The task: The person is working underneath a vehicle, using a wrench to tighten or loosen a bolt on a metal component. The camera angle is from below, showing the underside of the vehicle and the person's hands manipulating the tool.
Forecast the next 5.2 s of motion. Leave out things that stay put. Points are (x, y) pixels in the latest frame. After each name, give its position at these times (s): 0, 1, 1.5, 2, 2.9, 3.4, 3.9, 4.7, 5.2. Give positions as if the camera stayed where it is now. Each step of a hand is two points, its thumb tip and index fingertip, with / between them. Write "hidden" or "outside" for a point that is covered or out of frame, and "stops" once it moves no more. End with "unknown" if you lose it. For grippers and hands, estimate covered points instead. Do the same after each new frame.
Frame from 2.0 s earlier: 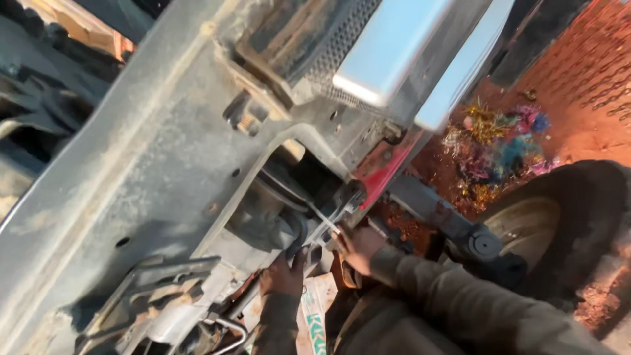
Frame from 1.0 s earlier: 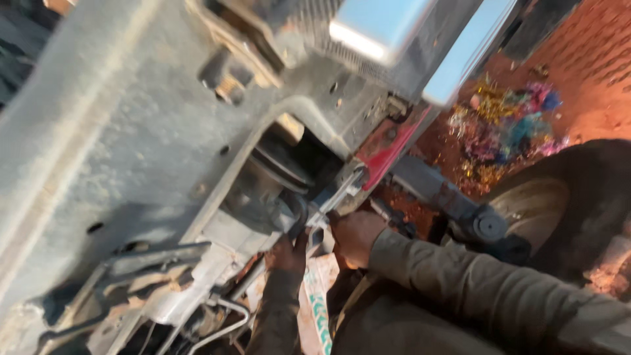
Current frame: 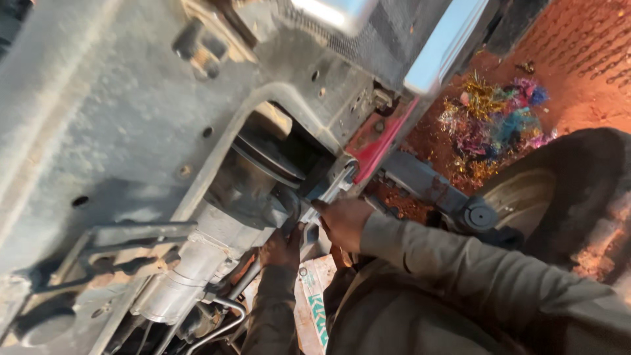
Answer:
left hand: (302, 226)/(287, 235) (303, 224)/(291, 229) (302, 228)/(288, 228) (302, 228)/(289, 226) (301, 228)/(290, 230) (303, 222)/(291, 220) (303, 225)/(297, 225) (299, 230)/(289, 231) (296, 232)/(287, 237)

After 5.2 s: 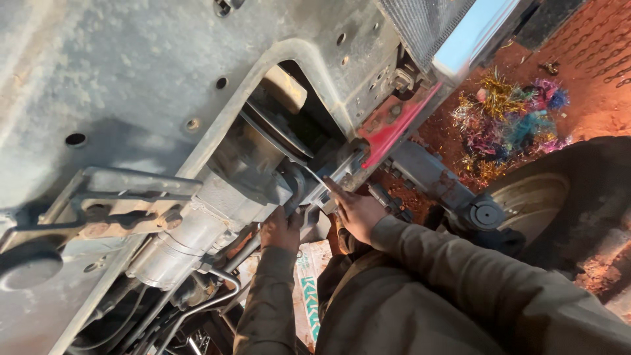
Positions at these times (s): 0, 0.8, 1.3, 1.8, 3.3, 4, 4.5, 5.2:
silver metal wrench: (324, 185) (323, 187) (322, 192) (323, 193) (324, 199) (338, 197) (332, 188) (332, 194)
left hand: (297, 213)/(288, 217) (297, 211)/(286, 213) (298, 212)/(285, 212) (296, 212)/(285, 216) (310, 220)/(320, 214) (363, 209)/(363, 205) (361, 208)/(359, 194) (356, 212)/(361, 210)
right hand: (336, 208)/(324, 176) (335, 212)/(326, 178) (330, 211)/(318, 181) (336, 217)/(321, 183) (330, 220)/(320, 183) (307, 162)/(302, 158) (287, 153)/(290, 155) (289, 151)/(292, 149)

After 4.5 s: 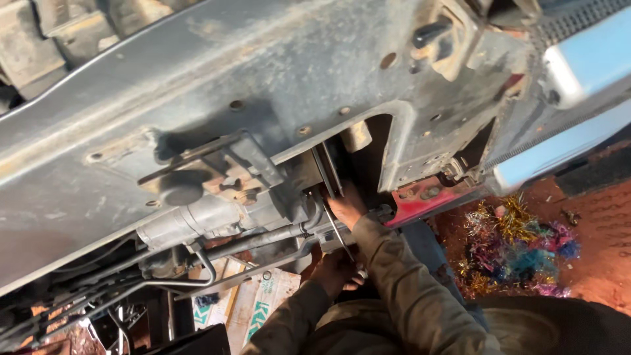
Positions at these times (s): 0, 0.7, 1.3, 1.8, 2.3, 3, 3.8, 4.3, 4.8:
silver metal wrench: (338, 234) (339, 240) (338, 238) (340, 246) (341, 243) (335, 249) (336, 244) (338, 239) (337, 248)
left hand: (356, 266)/(360, 252) (354, 268)/(358, 269) (352, 265)/(351, 260) (350, 272)/(355, 273) (352, 274)/(358, 274) (349, 279)/(354, 278) (347, 275)/(354, 268) (352, 269)/(356, 267) (344, 277)/(352, 276)

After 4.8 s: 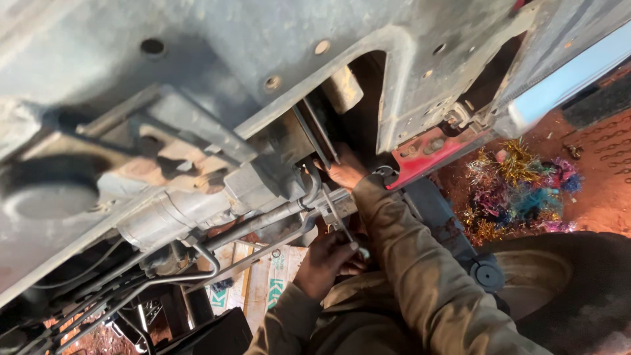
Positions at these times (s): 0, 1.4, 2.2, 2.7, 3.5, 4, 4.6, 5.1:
silver metal wrench: (339, 219) (336, 204) (336, 208) (338, 215) (337, 218) (345, 215) (350, 204) (348, 198)
left hand: (351, 247)/(359, 245) (360, 234)/(366, 233) (356, 236)/(358, 230) (353, 242)/(358, 242) (349, 248)/(357, 244) (360, 241)/(367, 240) (368, 227)/(372, 227) (370, 221)/(374, 219)
right hand: (307, 159)/(311, 152) (308, 159)/(315, 150) (304, 164)/(304, 157) (306, 160)/(312, 150) (306, 162)/(308, 156) (316, 162)/(318, 159) (307, 104)/(318, 103) (302, 104)/(313, 101)

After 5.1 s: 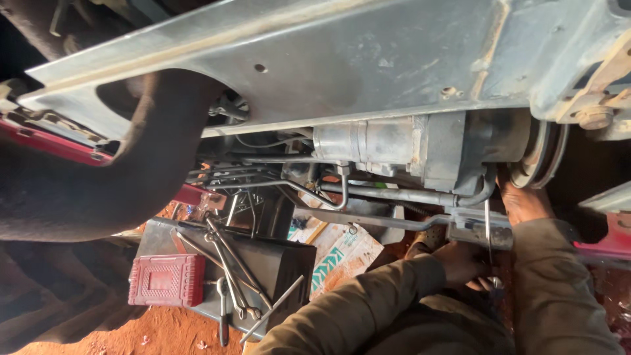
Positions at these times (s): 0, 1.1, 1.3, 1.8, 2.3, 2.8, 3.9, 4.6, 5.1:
silver metal wrench: (488, 234) (492, 242) (480, 243) (475, 238) (483, 242) (471, 237) (470, 232) (466, 234) (471, 247)
left hand: (500, 270)/(502, 272) (500, 278)/(503, 277) (483, 282)/(487, 282) (482, 278)/(483, 278) (488, 282)/(490, 285) (479, 274)/(483, 273) (475, 279)/(478, 280) (468, 278)/(471, 277) (467, 279)/(475, 281)
right hand: (502, 119)/(515, 123) (489, 181)/(495, 176) (480, 179)/(483, 173) (481, 170)/(484, 167) (475, 178)/(479, 175) (480, 174)/(479, 173) (477, 176)/(479, 170) (473, 175)/(478, 167) (476, 175)/(484, 169)

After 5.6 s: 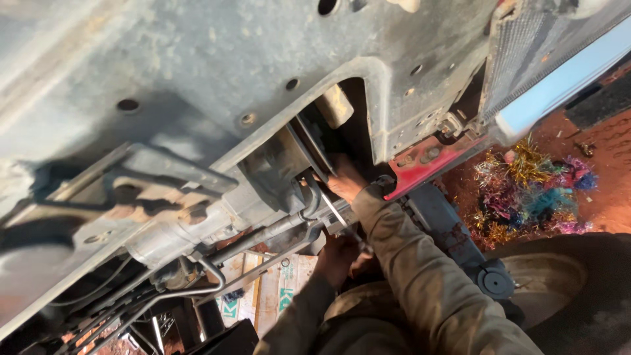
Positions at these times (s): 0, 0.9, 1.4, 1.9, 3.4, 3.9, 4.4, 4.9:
silver metal wrench: (338, 216) (338, 225) (335, 212) (335, 230) (339, 223) (341, 204) (337, 219) (336, 213)
left hand: (360, 247)/(362, 247) (353, 254)/(359, 247) (363, 244)/(359, 242) (345, 256)/(355, 246) (359, 253)/(361, 244) (341, 250)/(337, 238) (297, 232)/(274, 219) (299, 228)/(280, 228)
right hand: (308, 171)/(313, 161) (307, 174)/(312, 165) (309, 170)/(312, 162) (308, 169)/(311, 160) (309, 171)/(314, 164) (352, 226)/(346, 199) (340, 245)/(338, 208) (345, 242)/(339, 206)

